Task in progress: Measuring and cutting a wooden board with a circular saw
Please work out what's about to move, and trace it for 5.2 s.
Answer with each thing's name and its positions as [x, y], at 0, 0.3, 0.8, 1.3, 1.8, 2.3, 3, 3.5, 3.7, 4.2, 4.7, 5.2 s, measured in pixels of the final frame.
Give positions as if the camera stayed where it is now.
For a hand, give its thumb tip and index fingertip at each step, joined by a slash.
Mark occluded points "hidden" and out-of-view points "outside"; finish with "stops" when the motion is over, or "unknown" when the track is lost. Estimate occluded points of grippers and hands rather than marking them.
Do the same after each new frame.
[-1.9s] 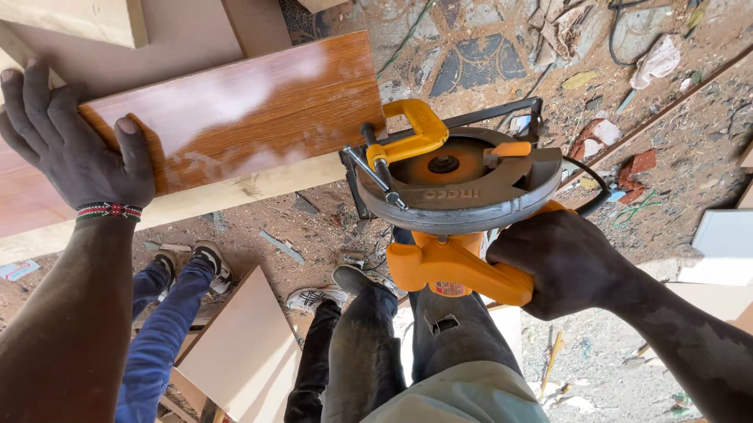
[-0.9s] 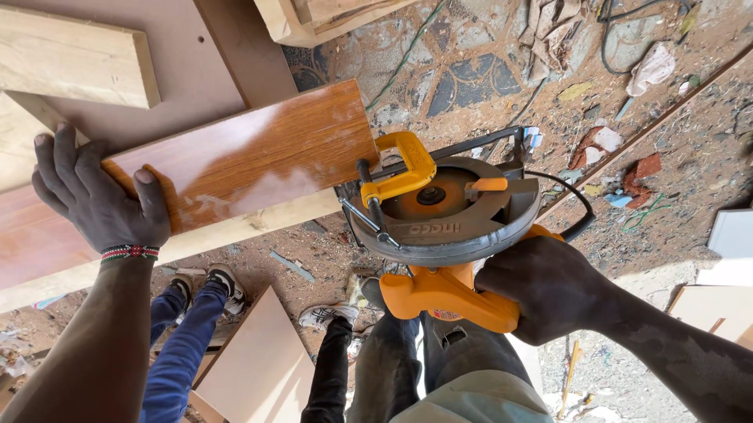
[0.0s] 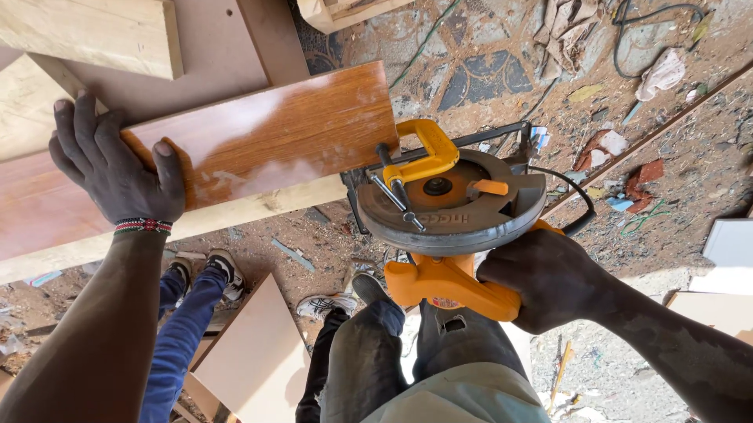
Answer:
orange circular saw: [449, 235] [443, 235] [420, 239] [404, 244] [383, 247] [360, 253] [313, 265] [326, 246] [325, 249] [305, 254] [301, 268] [301, 267]
left hand: [161, 143]/[121, 119] [160, 141]/[120, 118] [156, 144]/[122, 123] [156, 144]/[119, 124] [143, 138]/[120, 129] [141, 133]/[109, 124] [144, 131]/[117, 121] [165, 129]/[137, 114] [164, 127]/[139, 118] [159, 123]/[128, 103] [130, 129]/[108, 128] [120, 131]/[99, 97]
right hand: [490, 288]/[503, 286] [483, 294]/[493, 290] [461, 304]/[461, 292] [438, 317]/[448, 298] [443, 314]/[424, 301] [420, 329]/[396, 308] [362, 341]/[353, 318] [355, 335]/[355, 324] [356, 331]/[357, 319] [351, 337]/[346, 326] [351, 346]/[337, 327] [345, 347]/[322, 328]

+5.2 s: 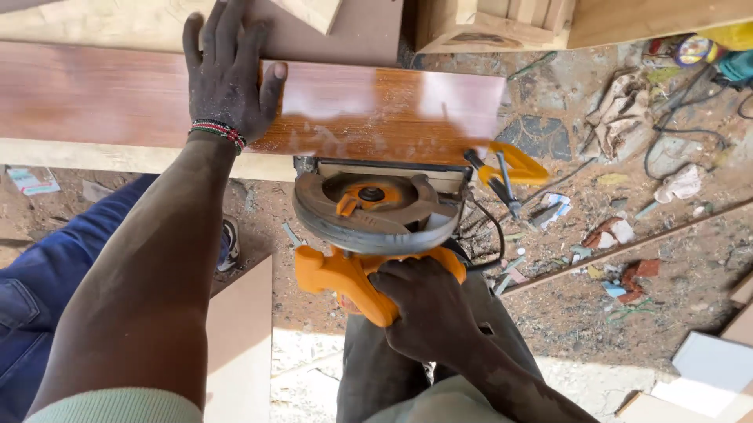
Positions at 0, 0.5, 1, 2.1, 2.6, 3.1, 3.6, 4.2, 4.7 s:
orange circular saw: [374, 235] [405, 245] [393, 221] [398, 236] [387, 216] [393, 226] [388, 223] [405, 235] [411, 252]
left hand: [278, 64]/[262, 31] [403, 243]/[429, 196] [403, 231]/[418, 192] [404, 230]/[419, 192] [401, 232]/[419, 193] [402, 232]/[419, 190] [399, 234]/[422, 193] [407, 230]/[425, 192] [408, 236]/[421, 199]
right hand: [395, 319]/[379, 295] [391, 299]/[391, 268] [415, 205]/[424, 207] [435, 227]/[429, 211] [434, 175]/[458, 162] [446, 191]/[492, 179] [393, 196]/[466, 167] [448, 215]/[480, 197] [413, 311]/[417, 270]

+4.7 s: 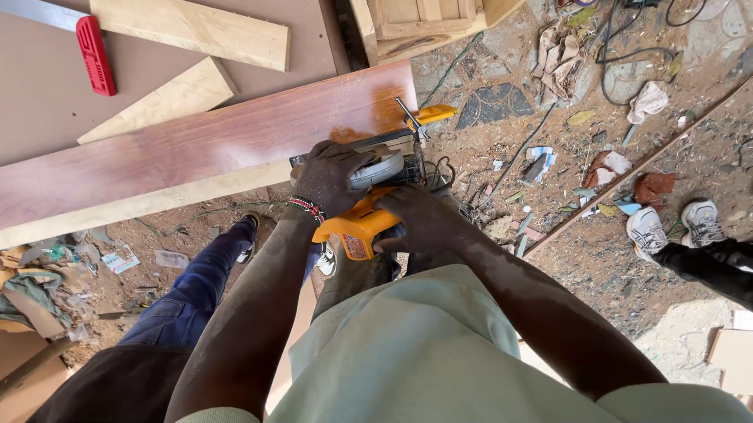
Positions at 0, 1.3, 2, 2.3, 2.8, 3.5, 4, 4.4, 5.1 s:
orange circular saw: [371, 194] [462, 170] [473, 163] [474, 164] [474, 169] [469, 171] [450, 169] [441, 171] [411, 181]
left hand: [368, 186]/[369, 157] [277, 97]/[241, 103] [275, 92]/[240, 92] [275, 89]/[241, 89] [271, 97]/[237, 95] [272, 98]/[236, 96] [274, 95]/[246, 93] [278, 93]/[259, 97] [282, 99]/[267, 106]
right hand: [380, 232]/[378, 205] [506, 208]/[491, 197] [511, 199]/[510, 194] [513, 199]/[512, 191] [514, 204]/[503, 196] [512, 204]/[499, 199] [485, 202]/[483, 198] [471, 205]/[475, 199] [444, 218]/[438, 207]

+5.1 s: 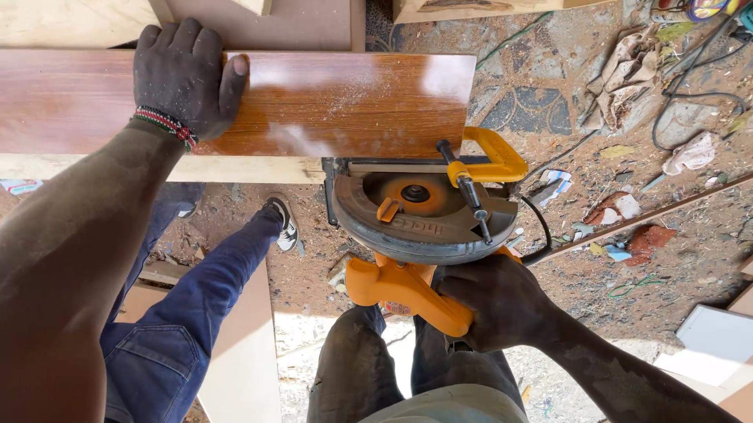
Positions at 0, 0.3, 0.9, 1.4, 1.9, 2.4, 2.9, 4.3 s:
orange circular saw: [418, 241] [389, 240] [335, 238] [312, 238] [293, 238] [283, 235] [272, 238] [256, 236]
left hand: [239, 55]/[212, 58] [236, 55]/[219, 58] [233, 50]/[217, 57] [234, 50]/[219, 55] [235, 50]/[220, 57] [230, 46]/[216, 54] [231, 46]/[218, 52] [156, 157]/[191, 189]
right hand: [453, 312]/[451, 298] [430, 311]/[417, 297] [372, 304]/[367, 299] [352, 311]/[341, 295] [334, 317]/[320, 296] [321, 315]/[298, 286] [303, 307]/[291, 299] [291, 312]/[278, 291]

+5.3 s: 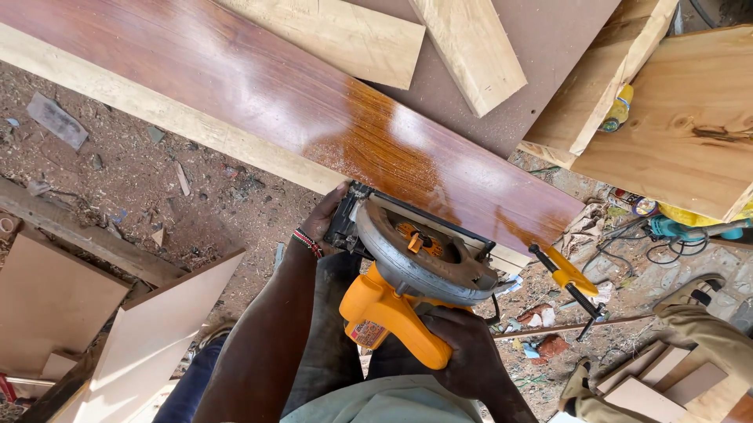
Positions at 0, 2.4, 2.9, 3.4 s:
orange circular saw: [406, 270] hidden hidden [421, 285]
left hand: [347, 186]/[363, 186] [79, 57]/[140, 102] [75, 59]/[132, 102] outside

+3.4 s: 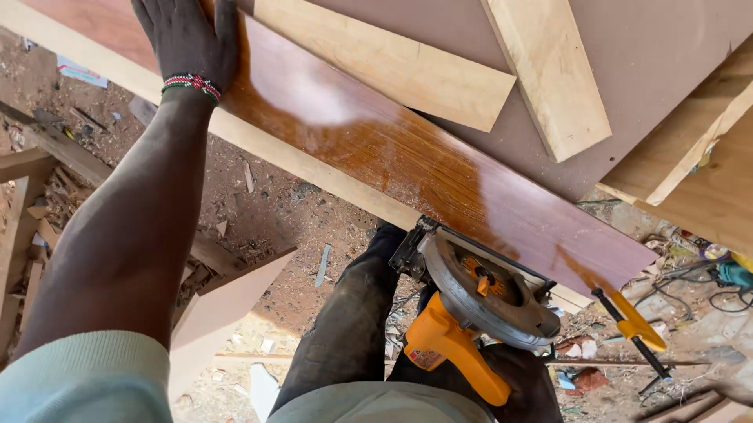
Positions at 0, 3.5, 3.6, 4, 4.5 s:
orange circular saw: [471, 311] [420, 287] [417, 285] [399, 276] [367, 259]
right hand: outside/[477, 401] [426, 354]/[423, 343] [420, 351]/[418, 341] [402, 348]/[398, 331] [371, 330]/[370, 321]

